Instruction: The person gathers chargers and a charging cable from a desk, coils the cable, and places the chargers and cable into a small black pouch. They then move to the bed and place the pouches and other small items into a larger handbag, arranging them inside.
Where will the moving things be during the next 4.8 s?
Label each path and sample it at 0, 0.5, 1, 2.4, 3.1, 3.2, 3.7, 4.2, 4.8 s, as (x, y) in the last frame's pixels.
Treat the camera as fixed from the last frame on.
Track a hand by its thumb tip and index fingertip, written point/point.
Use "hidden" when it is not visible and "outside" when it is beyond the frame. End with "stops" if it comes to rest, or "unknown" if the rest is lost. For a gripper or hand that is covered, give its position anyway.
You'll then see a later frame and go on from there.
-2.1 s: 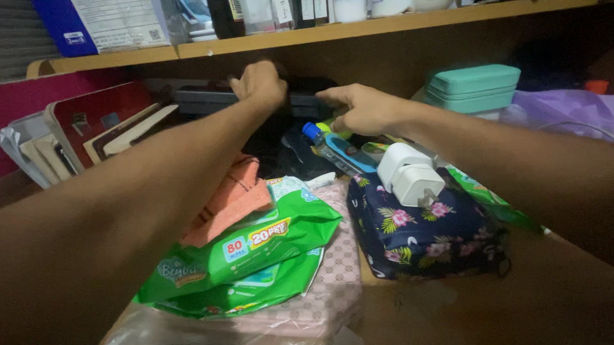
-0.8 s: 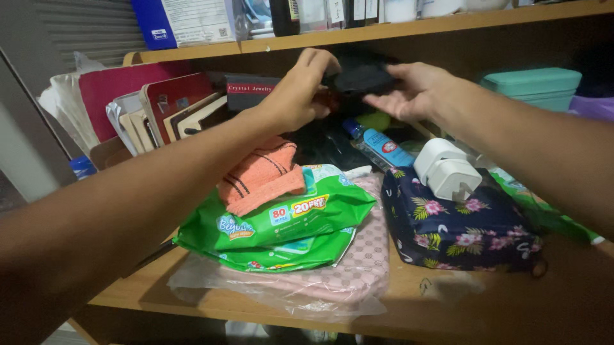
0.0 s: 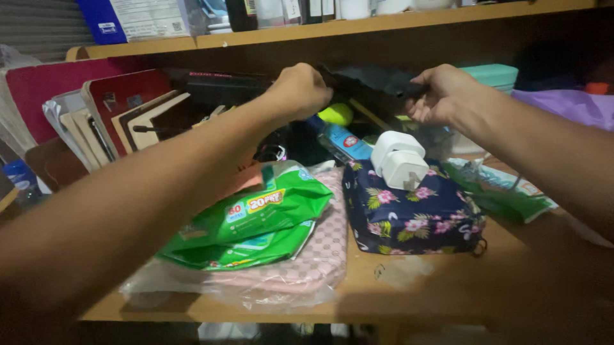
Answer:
black zippered pouch: (369, 80) (381, 67) (423, 71) (569, 154) (587, 171) (573, 176) (557, 179) (565, 180) (595, 157)
left hand: (328, 97)/(319, 94) (364, 60)/(365, 67) (425, 50)/(396, 67) (609, 108)/outside (566, 124)/(606, 75) (570, 129)/(598, 119) (491, 146)/(525, 116) outside/(603, 86) (613, 105)/(568, 125)
right hand: (415, 78)/(412, 83) (416, 92)/(411, 91) (452, 108)/(438, 125) outside outside outside outside/(589, 144) outside outside

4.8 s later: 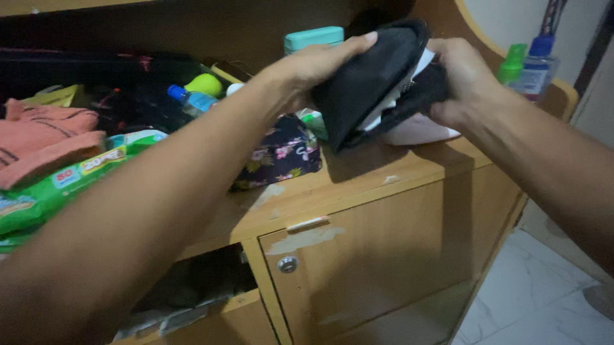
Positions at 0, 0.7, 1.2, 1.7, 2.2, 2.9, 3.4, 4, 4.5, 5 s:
black zippered pouch: (379, 86) (422, 141) (433, 136) (433, 142) (449, 144) (475, 159) (466, 141) (466, 131) (368, 137) (323, 167)
white charger with plug adapter: (235, 90) (235, 90) (235, 90) (235, 90) (235, 90) (235, 90) (235, 90) (235, 90) (241, 109) (225, 87)
left hand: (368, 43)/(362, 66) (389, 75)/(391, 95) (384, 82)/(393, 114) (381, 95)/(383, 121) (370, 98)/(368, 105) (473, 53)/(450, 77) (413, 39)/(398, 74) (411, 57)/(411, 39) (256, 104)/(228, 87) (224, 57)/(221, 77)
right hand: (420, 44)/(398, 48) (414, 58)/(404, 70) (403, 60)/(390, 74) (434, 77)/(421, 74) (511, 67)/(502, 78) (512, 74)/(507, 77) (487, 161)/(475, 159) (401, 131)/(397, 118) (363, 112)/(372, 168) (345, 144)/(354, 189)

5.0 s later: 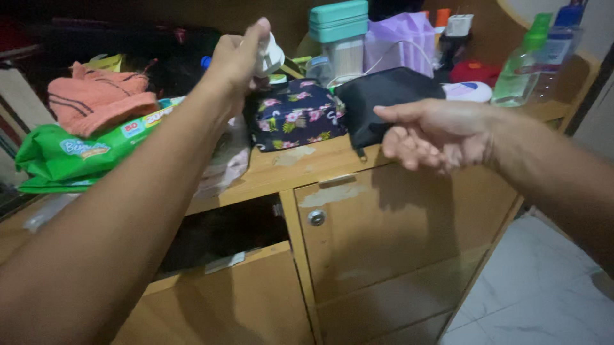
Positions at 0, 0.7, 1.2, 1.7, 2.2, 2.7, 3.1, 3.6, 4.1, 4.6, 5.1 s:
navy floral pouch: (296, 115) (296, 115) (302, 108) (298, 107) (299, 107) (308, 115) (308, 106) (315, 105) (306, 97) (305, 102) (298, 109)
white charger with plug adapter: (269, 55) (355, 60) (372, 72) (338, 95) (365, 96) (368, 83) (378, 84) (375, 78) (370, 71) (360, 87) (356, 93)
left hand: (268, 25)/(260, 47) (344, 101)/(335, 56) (316, 103)/(315, 92) (310, 84)/(309, 84) (305, 89)/(307, 86) (314, 102)/(303, 102) (317, 92)/(307, 78) (289, 85)/(302, 79) (288, 99)/(305, 54) (283, 108)/(300, 100) (303, 103)/(292, 96)
right hand: (381, 112)/(388, 154) (365, 39)/(362, 51) (367, 54)/(366, 58) (318, 110)/(337, 92) (337, 94)/(343, 93) (355, 74)/(357, 70) (362, 75)/(364, 66) (354, 82)/(357, 58) (373, 81)/(342, 51) (364, 86)/(343, 75) (361, 92)/(335, 80)

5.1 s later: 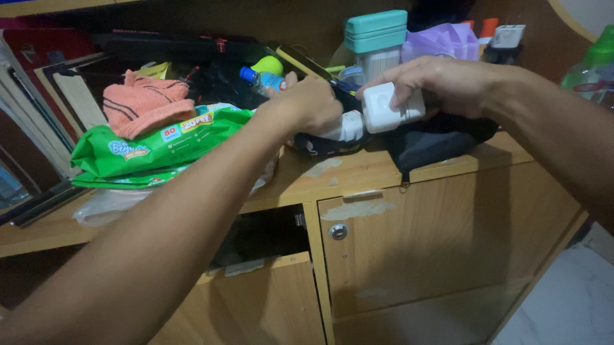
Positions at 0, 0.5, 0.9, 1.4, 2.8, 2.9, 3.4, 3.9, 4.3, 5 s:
navy floral pouch: (331, 120) (334, 115) (337, 117) (338, 118) (327, 108) (322, 108) (315, 114) (318, 111) (307, 101) (311, 107)
white charger with plug adapter: (391, 106) (389, 116) (388, 122) (363, 107) (359, 103) (371, 82) (382, 131) (385, 109) (373, 98) (313, 88)
white charger with plug adapter: (343, 127) (338, 115) (337, 122) hidden (313, 118) stops
left hand: (336, 113)/(324, 106) (334, 139)/(320, 101) (335, 139)/(318, 115) (331, 116)/(342, 101) (301, 87)/(315, 83) (289, 92)/(310, 85) (292, 96)/(309, 91) (290, 88)/(315, 74) (281, 88)/(291, 39) (277, 81)/(302, 57)
right hand: (396, 105)/(369, 92) (394, 118)/(363, 103) (385, 126)/(358, 114) (374, 119)/(346, 88) (370, 101)/(349, 81) (388, 68)/(362, 67) (349, 122)/(353, 118) (361, 97)/(369, 88) (355, 74)/(362, 78) (325, 54)/(323, 75)

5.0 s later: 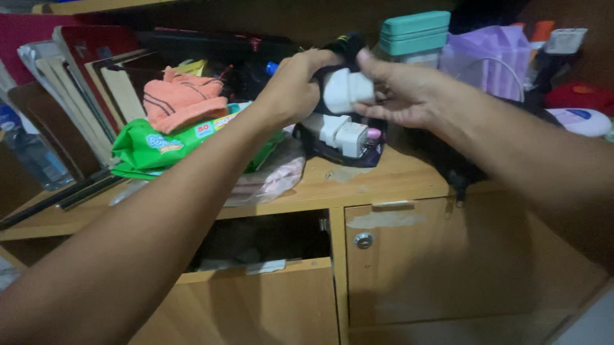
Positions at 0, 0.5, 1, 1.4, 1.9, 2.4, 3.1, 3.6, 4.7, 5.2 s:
navy floral pouch: (343, 110) (344, 111) (348, 110) (349, 106) (350, 106) (350, 103) (354, 102) (354, 101) (344, 112) (347, 113)
white charger with plug adapter: (347, 91) (332, 97) (364, 91) (364, 87) (367, 88) (341, 93) (378, 77) (400, 81) (393, 84) (398, 81)
white charger with plug adapter: (340, 133) (340, 133) (347, 134) (348, 127) (348, 126) (344, 126) (348, 125) (354, 123) stops
left hand: (311, 83)/(338, 59) (312, 91)/(342, 61) (332, 145)/(348, 63) (333, 137)/(345, 58) (338, 139)/(338, 58) (339, 135)/(342, 55) (354, 127)/(345, 52) (338, 83)/(349, 68) (338, 110)/(354, 105) (341, 106)/(357, 74)
right hand: (362, 57)/(358, 77) (341, 106)/(344, 83) (380, 82)/(379, 78) (382, 78)/(379, 79) (381, 95)/(384, 76) (343, 105)/(350, 75) (396, 71)/(403, 63) (414, 75)/(416, 70) (410, 81)/(415, 75) (412, 79)/(419, 71)

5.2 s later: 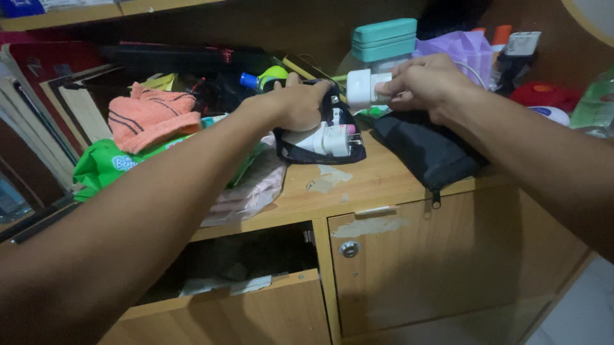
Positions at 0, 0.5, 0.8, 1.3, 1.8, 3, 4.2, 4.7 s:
navy floral pouch: (321, 123) (323, 115) (320, 112) (330, 117) (335, 119) (331, 123) (325, 120) (310, 109)
white charger with plug adapter: (368, 89) (340, 93) (332, 91) (342, 94) hidden hidden hidden hidden
white charging cable: (470, 71) (470, 71) (470, 71) (470, 71) (470, 71) (470, 71) (424, 85) (439, 62)
left hand: (315, 116)/(329, 83) (292, 89)/(284, 19) (311, 60)/(310, 65) (340, 77)/(349, 76) (353, 84)/(339, 73) (350, 116)/(346, 94) (374, 115)/(354, 93) (400, 87)/(402, 76)
right hand: (382, 87)/(388, 78) (357, 96)/(356, 73) (349, 96)/(349, 69) (346, 101)/(354, 76) (341, 97)/(339, 91) (363, 108)/(349, 107) (439, 88)/(441, 70) (450, 50)/(447, 43)

